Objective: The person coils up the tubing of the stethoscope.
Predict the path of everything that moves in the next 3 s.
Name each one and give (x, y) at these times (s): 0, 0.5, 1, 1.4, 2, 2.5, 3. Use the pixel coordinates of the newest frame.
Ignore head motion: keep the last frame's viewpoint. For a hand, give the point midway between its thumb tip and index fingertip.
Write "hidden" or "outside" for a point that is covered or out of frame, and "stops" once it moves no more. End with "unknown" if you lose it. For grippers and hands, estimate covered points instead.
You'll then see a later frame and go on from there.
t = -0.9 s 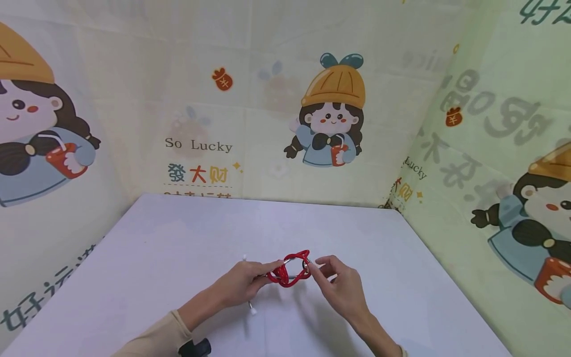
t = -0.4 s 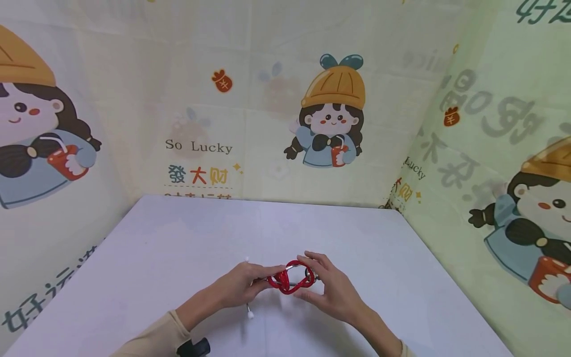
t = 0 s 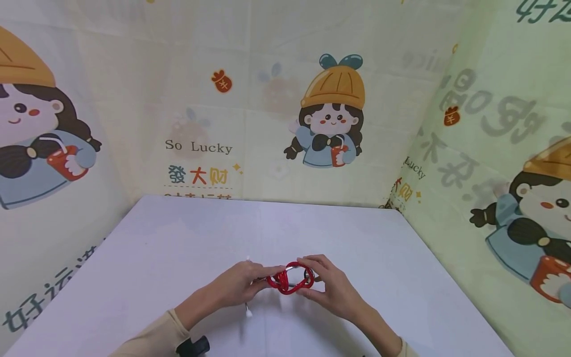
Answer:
stethoscope with red tubing: (284, 279) (284, 267) (288, 261) (287, 262) (284, 270) stops
left hand: (278, 282) (272, 270) (266, 275) (264, 277) (261, 285) stops
right hand: (297, 280) (300, 269) (304, 263) (302, 265) (299, 272) stops

